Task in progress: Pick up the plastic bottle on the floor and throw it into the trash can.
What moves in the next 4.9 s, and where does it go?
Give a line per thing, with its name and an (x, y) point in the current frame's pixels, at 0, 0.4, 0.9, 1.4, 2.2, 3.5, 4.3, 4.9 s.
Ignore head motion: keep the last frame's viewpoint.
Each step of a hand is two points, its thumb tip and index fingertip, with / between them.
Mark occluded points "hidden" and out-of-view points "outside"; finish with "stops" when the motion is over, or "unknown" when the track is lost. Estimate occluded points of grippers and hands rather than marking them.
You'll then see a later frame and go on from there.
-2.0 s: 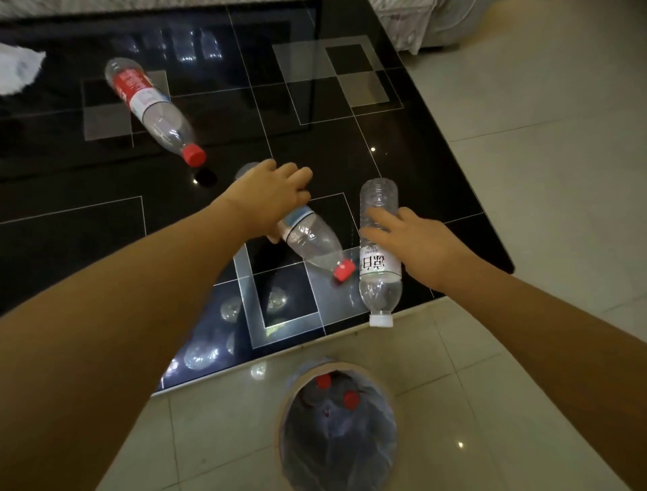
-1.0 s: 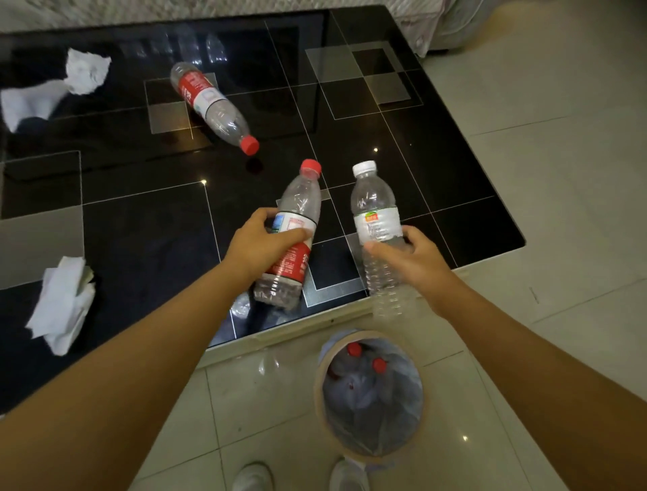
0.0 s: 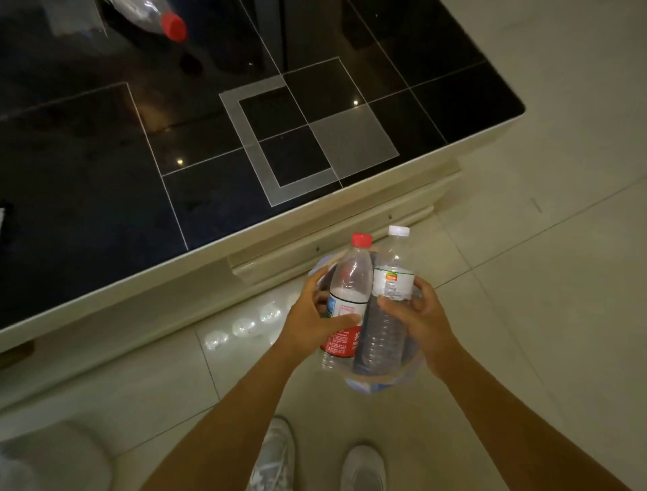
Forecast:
clear plastic bottle with red cap and red label: (347, 304) (351, 293) (328, 312) stops
clear plastic bottle with white cap: (387, 302) (384, 297) (359, 335) stops
clear plastic bottle with red cap and red label: (139, 8) (139, 8) (139, 8) (139, 8) (139, 8) (104, 7) (193, 111) (368, 316)
left hand: (359, 318)/(335, 270) (371, 311)/(348, 266) (363, 295)/(360, 273) (354, 258)/(358, 244) outside outside outside (272, 274)/(257, 217)
right hand: (380, 303)/(399, 275) (367, 305)/(394, 273) (380, 303)/(385, 280) (391, 260)/(380, 238) (69, 55)/(79, 20) (97, 31)/outside (153, 133)/(176, 55) (369, 354)/(372, 298)

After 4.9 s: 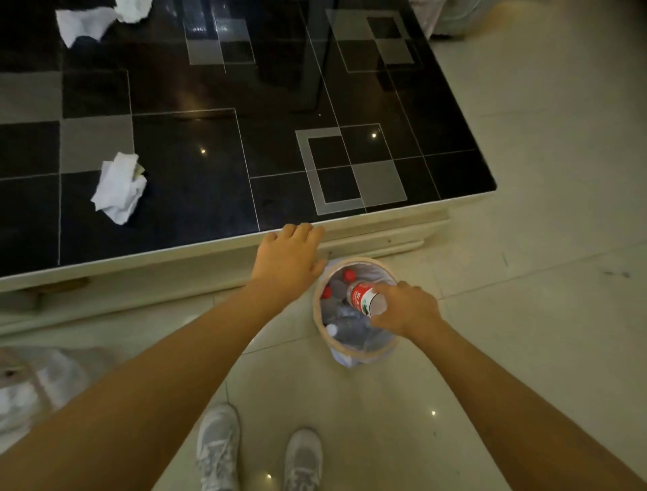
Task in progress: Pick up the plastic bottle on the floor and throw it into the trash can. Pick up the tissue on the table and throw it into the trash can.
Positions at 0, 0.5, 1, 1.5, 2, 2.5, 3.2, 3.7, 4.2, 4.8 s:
clear plastic bottle with red cap and red label: (368, 300) (353, 316) (357, 313) (357, 313) (357, 313) (357, 313) hidden hidden hidden hidden
folded white tissue: (119, 187) (119, 187) (119, 187) (119, 187) (119, 187) (113, 177) outside outside outside outside
left hand: (327, 253)/(323, 219) (300, 266)/(297, 241) (300, 261)/(297, 236) (226, 221)/(218, 184) (28, 185)/(1, 142) outside outside outside outside outside
right hand: (368, 318)/(375, 287) (356, 316)/(362, 319) (347, 290)/(349, 271) (304, 234)/(309, 200) (119, 179)/(121, 129) (90, 214)/(90, 173) outside outside outside outside

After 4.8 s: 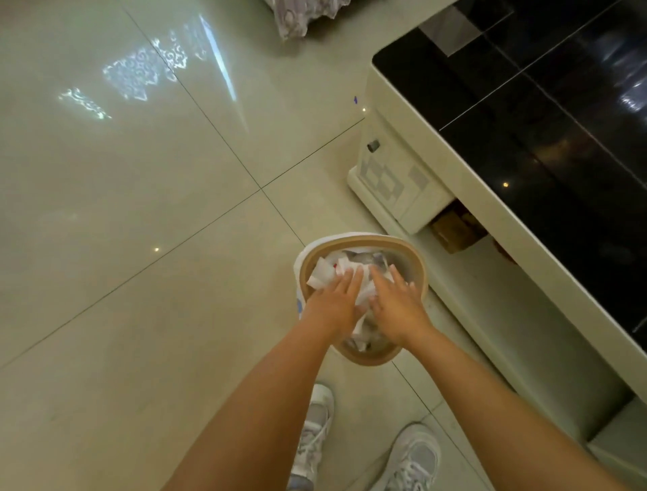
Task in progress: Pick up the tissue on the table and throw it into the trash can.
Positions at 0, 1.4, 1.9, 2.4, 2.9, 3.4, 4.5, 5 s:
large crumpled white tissue: (334, 273) (407, 286) (407, 286) hidden hidden hidden hidden hidden
left hand: (367, 303)/(361, 267) (443, 238)/(427, 220) outside outside outside outside outside outside
right hand: (367, 301)/(371, 263) (455, 253)/(454, 226) outside outside outside outside outside outside

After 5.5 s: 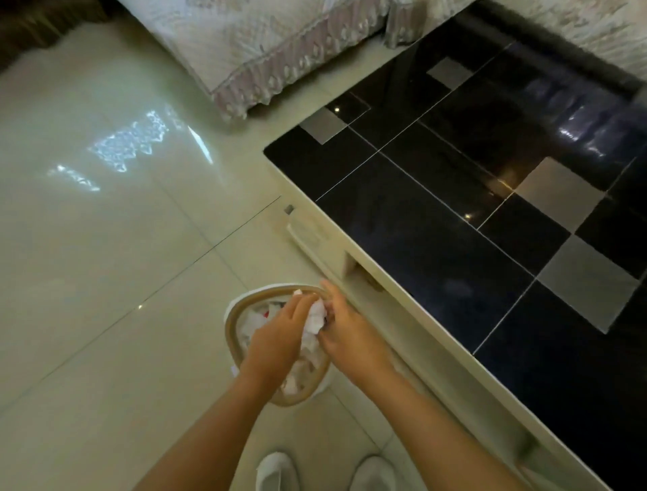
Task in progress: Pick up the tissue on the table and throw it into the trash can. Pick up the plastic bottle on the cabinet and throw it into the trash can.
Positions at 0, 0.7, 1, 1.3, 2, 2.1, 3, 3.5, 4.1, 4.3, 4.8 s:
pair of small white tissues: (313, 316) (291, 333) hidden hidden hidden hidden hidden hidden hidden hidden hidden
rounded triangular trash can with tan rim: (278, 342) (278, 342) (278, 342) (278, 342) (289, 341) (305, 356) outside outside stops
left hand: (314, 329)/(313, 287) (275, 356)/(273, 310) (308, 282)/(301, 240) (347, 290)/(342, 252) (340, 379)/(338, 373) (356, 399)/(353, 393) outside outside unknown
right hand: (317, 322)/(319, 281) (301, 337)/(305, 291) (328, 294)/(338, 253) (364, 305)/(371, 258) (364, 422)/(373, 389) (375, 437)/(383, 406) outside outside unknown

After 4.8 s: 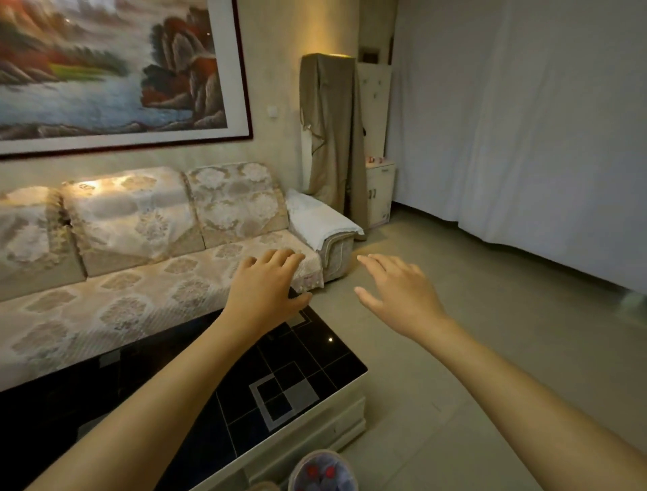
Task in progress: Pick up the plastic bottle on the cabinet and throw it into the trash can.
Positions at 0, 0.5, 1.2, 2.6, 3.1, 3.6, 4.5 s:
left hand: (312, 291)/(304, 251) (471, 273)/(460, 230) (545, 230)/(533, 204) (526, 181)/(517, 173) (502, 174)/(494, 170) (481, 163)/(475, 160) (437, 154)/(433, 153)
right hand: (355, 285)/(359, 252) (535, 274)/(533, 238) (591, 236)/(593, 216) (554, 182)/(550, 173) (521, 171)/(518, 167) (495, 160)/(490, 158) (446, 150)/(443, 148)

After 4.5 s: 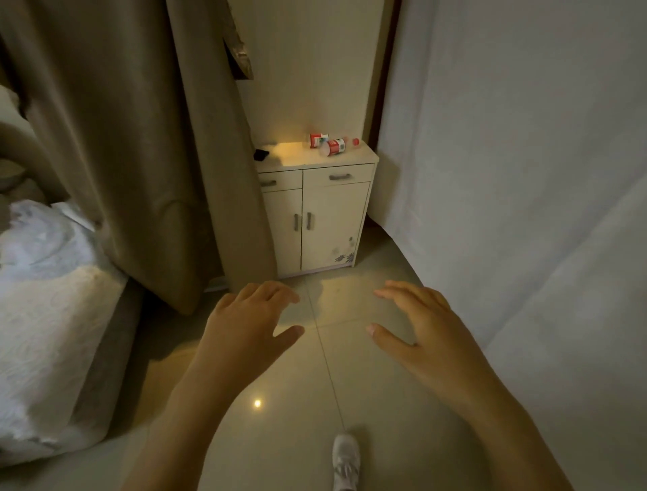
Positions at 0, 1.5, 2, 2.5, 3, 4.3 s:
red-capped bottle with red and blue label: (321, 141) (321, 141) (321, 141) (328, 140) (328, 145) (311, 112)
clear plastic bottle with red cap and red label: (339, 147) (339, 147) (339, 147) (337, 143) (345, 156) (335, 116)
left hand: (309, 321)/(307, 286) (319, 142)/(314, 134) (332, 130)/(327, 125) (328, 138)/(324, 132) (333, 142)/(327, 132) (322, 106)/(308, 99)
right hand: (366, 324)/(369, 287) (336, 131)/(340, 124) (341, 131)/(344, 127) (334, 121)/(337, 138) (334, 146)/(341, 137) (332, 104)/(333, 98)

